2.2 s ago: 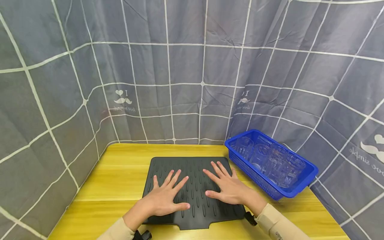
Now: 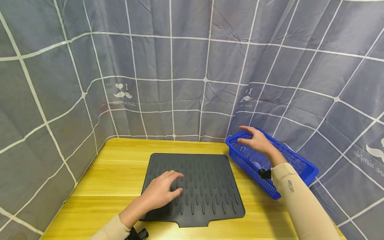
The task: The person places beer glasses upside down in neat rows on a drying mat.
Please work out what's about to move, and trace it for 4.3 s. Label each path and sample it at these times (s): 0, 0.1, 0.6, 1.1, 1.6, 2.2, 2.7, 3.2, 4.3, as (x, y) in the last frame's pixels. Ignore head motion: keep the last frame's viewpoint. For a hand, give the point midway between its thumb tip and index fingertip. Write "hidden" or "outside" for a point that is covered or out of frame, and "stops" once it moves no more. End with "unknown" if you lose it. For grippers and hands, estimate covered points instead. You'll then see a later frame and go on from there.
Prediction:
clear glass beer mug: (245, 146) (245, 146) (245, 146) (245, 146) (245, 146) (244, 145) (244, 144) (244, 141) (242, 133)
left hand: (181, 184) (181, 184) (182, 184) (181, 185) (180, 186) (180, 186) (180, 186) (181, 184) (178, 175)
right hand: (237, 133) (238, 133) (243, 128) (243, 131) (240, 137) (240, 139) (240, 138) (241, 134) (243, 124)

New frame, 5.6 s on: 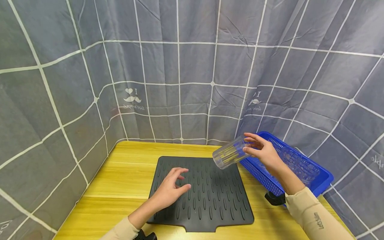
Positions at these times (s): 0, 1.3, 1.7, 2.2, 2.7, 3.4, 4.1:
clear glass beer mug: (231, 153) (218, 169) (217, 173) (214, 174) (212, 177) (207, 176) (199, 173)
left hand: (189, 178) (192, 174) (194, 172) (195, 172) (195, 173) (192, 171) (186, 166)
right hand: (242, 141) (234, 159) (232, 163) (229, 166) (225, 169) (221, 170) (220, 171)

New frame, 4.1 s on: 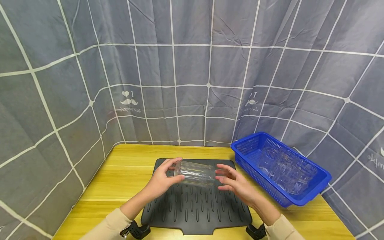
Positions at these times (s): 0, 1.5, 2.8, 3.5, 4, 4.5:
clear glass beer mug: (195, 174) (170, 162) (165, 159) (167, 159) stops
left hand: (182, 168) (164, 152) (165, 149) (168, 148) stops
right hand: (216, 172) (214, 187) (216, 187) (217, 187) (220, 183) (222, 178)

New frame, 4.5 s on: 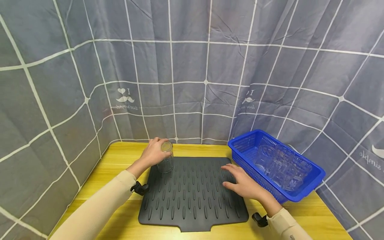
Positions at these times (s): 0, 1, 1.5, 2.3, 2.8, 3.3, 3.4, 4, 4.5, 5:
left hand: (168, 147) (171, 145) (176, 150) (183, 165) (185, 172) (186, 175) (186, 176) (186, 178) stops
right hand: (219, 175) (225, 168) (226, 164) (238, 153) (249, 147) (253, 144) (254, 144) (259, 145) (261, 145) (260, 149)

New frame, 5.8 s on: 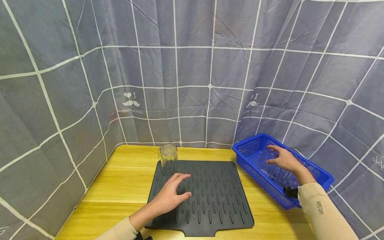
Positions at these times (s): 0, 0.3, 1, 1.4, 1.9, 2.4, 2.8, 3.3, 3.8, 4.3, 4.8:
clear glass beer mug: (270, 161) (269, 160) (267, 156) (266, 152) (264, 149) (260, 147) (251, 149) (243, 155) (235, 161) (229, 169) (222, 174)
right hand: (264, 155) (264, 155) (266, 149) (267, 144) (266, 140) (264, 139) (259, 141) (254, 147) (249, 152) (244, 159) (238, 165)

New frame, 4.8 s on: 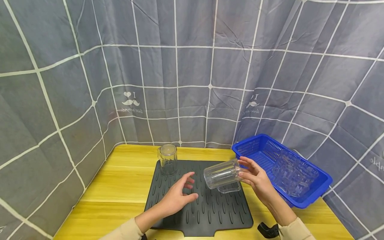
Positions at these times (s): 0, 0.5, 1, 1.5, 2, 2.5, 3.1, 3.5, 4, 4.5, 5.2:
clear glass beer mug: (222, 174) (215, 178) (213, 180) (211, 183) (211, 183) (210, 183) (206, 177) (202, 170) (200, 163) (201, 158) (203, 159)
left hand: (195, 183) (196, 181) (196, 180) (195, 181) (195, 179) (195, 176) (194, 169) (194, 161) (195, 152) (199, 148) (204, 149)
right hand: (238, 166) (232, 170) (229, 173) (226, 176) (226, 177) (224, 180) (225, 182) (224, 185) (224, 187) stops

